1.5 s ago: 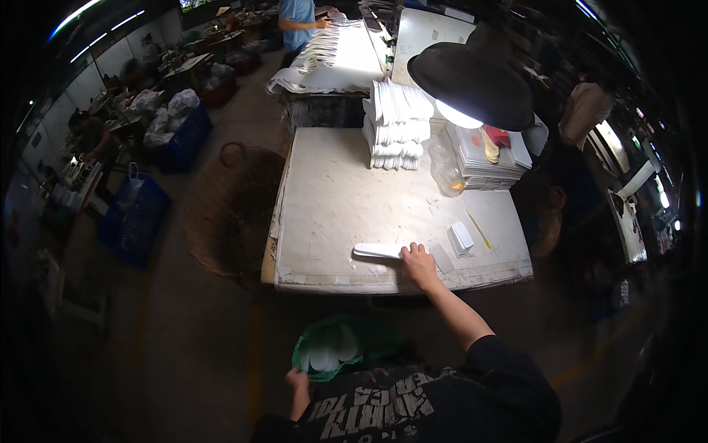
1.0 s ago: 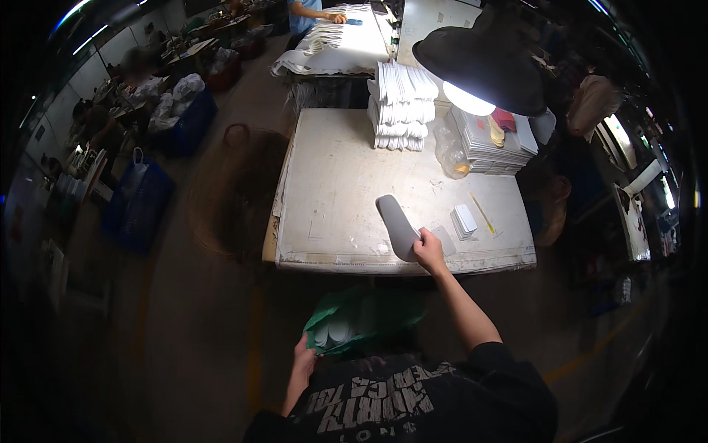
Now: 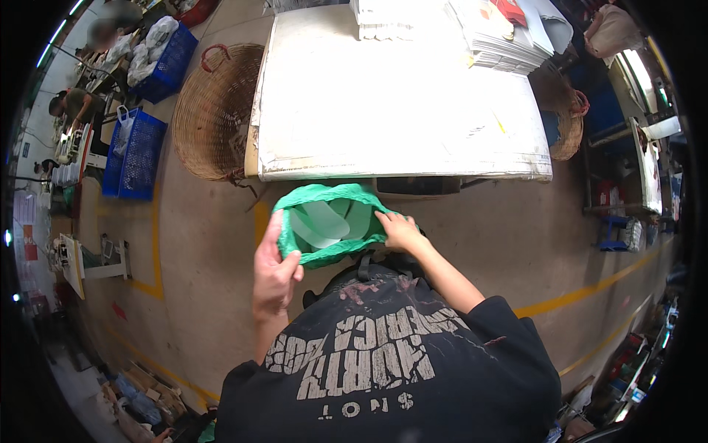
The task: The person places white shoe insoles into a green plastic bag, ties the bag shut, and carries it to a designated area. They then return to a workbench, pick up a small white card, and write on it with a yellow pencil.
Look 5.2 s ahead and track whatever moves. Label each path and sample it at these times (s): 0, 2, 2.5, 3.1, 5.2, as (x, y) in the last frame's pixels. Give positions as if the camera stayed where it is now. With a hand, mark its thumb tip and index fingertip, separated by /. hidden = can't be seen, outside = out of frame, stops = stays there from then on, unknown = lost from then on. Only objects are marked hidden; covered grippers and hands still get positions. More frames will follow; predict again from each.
green plastic bag: (330, 225) (483, 219) (487, 216) (470, 213) (454, 211)
left hand: (299, 254)/(284, 210) (430, 235)/(447, 227) (466, 243)/(472, 211) (448, 201)/(445, 198) (441, 213)/(449, 184)
right hand: (385, 241)/(378, 212) (514, 227)/(513, 208) (476, 230)/(475, 217) (472, 198)/(466, 177) (450, 189)/(438, 201)

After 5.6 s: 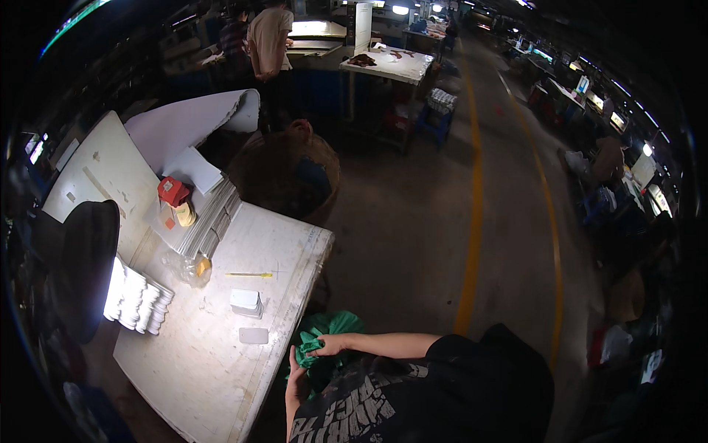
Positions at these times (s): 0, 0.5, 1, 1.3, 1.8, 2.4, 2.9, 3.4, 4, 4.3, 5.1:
green plastic bag: (326, 339) (326, 339) (327, 340) (327, 341) (324, 344) (317, 354) (321, 347) (322, 344) (334, 341) (329, 335) (318, 339)
left hand: (310, 364)/(296, 348) (317, 367)/(303, 348) (313, 365)/(302, 357) (316, 363)/(309, 356) (275, 360)/(284, 362) (283, 382)/(286, 386) (280, 384)/(295, 386) (316, 351)/(325, 359) (332, 360)/(341, 370) (318, 362)/(328, 370) (330, 352)/(334, 356)
right hand: (307, 356)/(308, 353) (321, 363)/(308, 351) (309, 360)/(306, 352) (312, 369)/(307, 361) (309, 371)/(309, 367) (334, 368)/(334, 365) (302, 360)/(314, 369) (335, 316)/(334, 323) (369, 312)/(367, 311) (355, 300)/(357, 307) (328, 338)/(313, 341)

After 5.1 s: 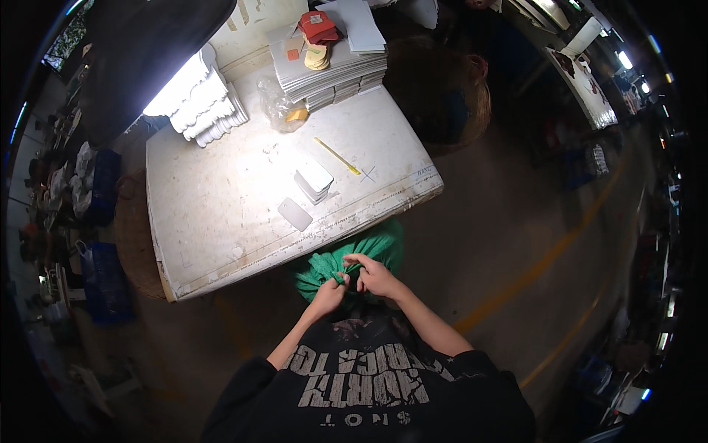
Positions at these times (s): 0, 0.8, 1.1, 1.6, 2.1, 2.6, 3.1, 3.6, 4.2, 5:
green plastic bag: (348, 261) (347, 260) (348, 258) (338, 269) (337, 265) (337, 269) (339, 267) (338, 271) (336, 270) (346, 270)
left hand: (347, 279)/(346, 284) (344, 276)/(345, 277) (332, 261)/(323, 249) (363, 282)/(356, 259) (338, 291)/(336, 266) (337, 275)/(339, 267) (346, 280)/(341, 266) (336, 271)/(329, 261) (315, 257)/(316, 263) (322, 272)/(317, 277)
right hand: (359, 271)/(344, 262) (350, 280)/(338, 271) (342, 266)/(336, 259) (344, 289)/(339, 278) (336, 268)/(332, 276) (345, 280)/(342, 275) (347, 275)/(355, 265) (339, 273)/(347, 269) (324, 281)/(334, 283) (344, 294)/(353, 297)

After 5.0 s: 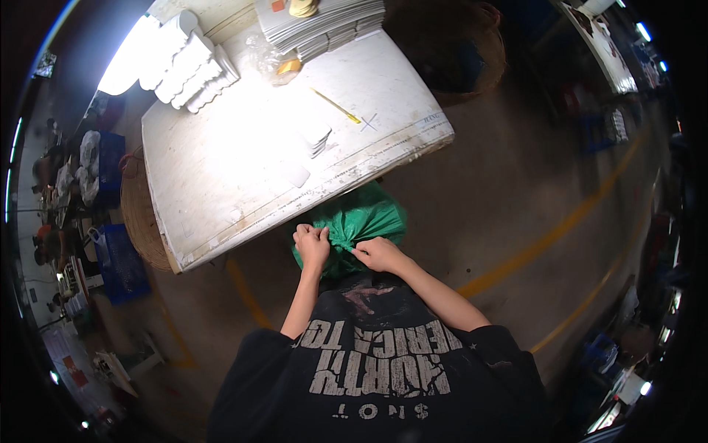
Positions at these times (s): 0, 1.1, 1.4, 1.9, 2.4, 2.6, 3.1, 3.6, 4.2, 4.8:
green plastic bag: (352, 226) (420, 231) (507, 242) (576, 228) (618, 177) (625, 156) (596, 119) (558, 112) (580, 114) (595, 120)
left hand: (327, 230)/(323, 234) (423, 237)/(413, 243) (493, 232)/(469, 241) (558, 225)/(551, 222) (602, 184)/(609, 179) (615, 171)/(619, 165) (595, 116)/(587, 118) (559, 106)/(552, 112) (584, 115)/(582, 124) (598, 124)/(599, 133)
right hand: (350, 252)/(360, 256) (440, 261)/(428, 258) (503, 280)/(492, 288) (574, 240)/(567, 244) (618, 179)/(614, 184) (629, 166)/(624, 167) (624, 140)/(621, 141) (623, 136)/(621, 137) (612, 58)/(610, 56) (602, 43)/(601, 43)

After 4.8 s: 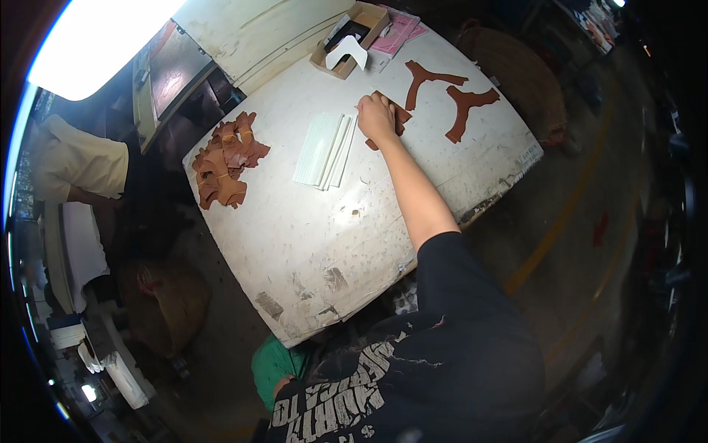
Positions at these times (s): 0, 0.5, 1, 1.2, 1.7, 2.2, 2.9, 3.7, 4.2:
green plastic bag: (279, 368) (289, 374) (242, 437) outside outside outside (154, 429) (152, 410) (152, 408)
thin rubber band: (358, 107) (272, 323) outside outside hidden hidden hidden hidden hidden
left hand: (291, 369)/(291, 381) (283, 385)/(287, 394) (255, 432)/(259, 435) outside outside outside (158, 431)/(160, 432) (151, 405)/(152, 405) (153, 408)/(156, 406)
right hand: (364, 108)/(363, 106) (309, 298)/(309, 304) (241, 434)/(242, 430) outside/(228, 442) outside outside (156, 430)/(156, 427) (151, 407)/(151, 405) (151, 407)/(152, 407)

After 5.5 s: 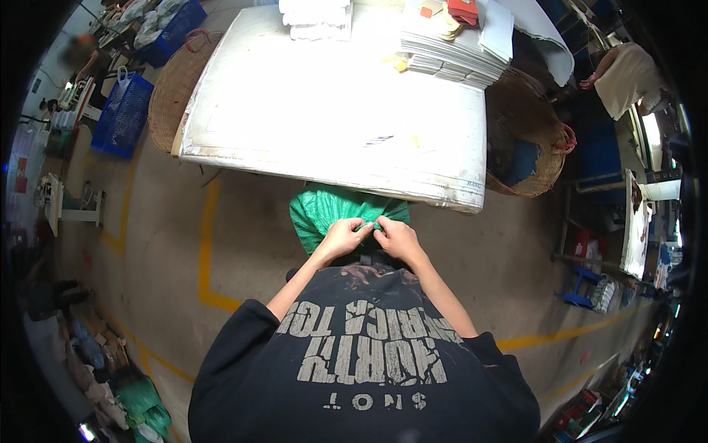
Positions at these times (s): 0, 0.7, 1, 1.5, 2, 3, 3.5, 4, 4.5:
thin rubber band: hidden hidden hidden hidden (364, 216) (367, 217) (363, 216) (360, 240) hidden
left hand: (368, 226)/(361, 234) (368, 222)/(366, 222) (362, 215)/(362, 215) (362, 215)/(364, 216) (352, 211)/(359, 213) (362, 218)/(363, 218) (356, 214)/(357, 216) (348, 237)/(345, 241) (354, 250)/(361, 246)
right hand: (374, 231)/(381, 228) (369, 223)/(373, 223) (369, 223)/(370, 218) (369, 221)/(371, 217) (369, 218)/(372, 215) (371, 220)/(374, 219) (369, 221)/(374, 216) (369, 242)/(371, 242) (364, 259)/(346, 241)

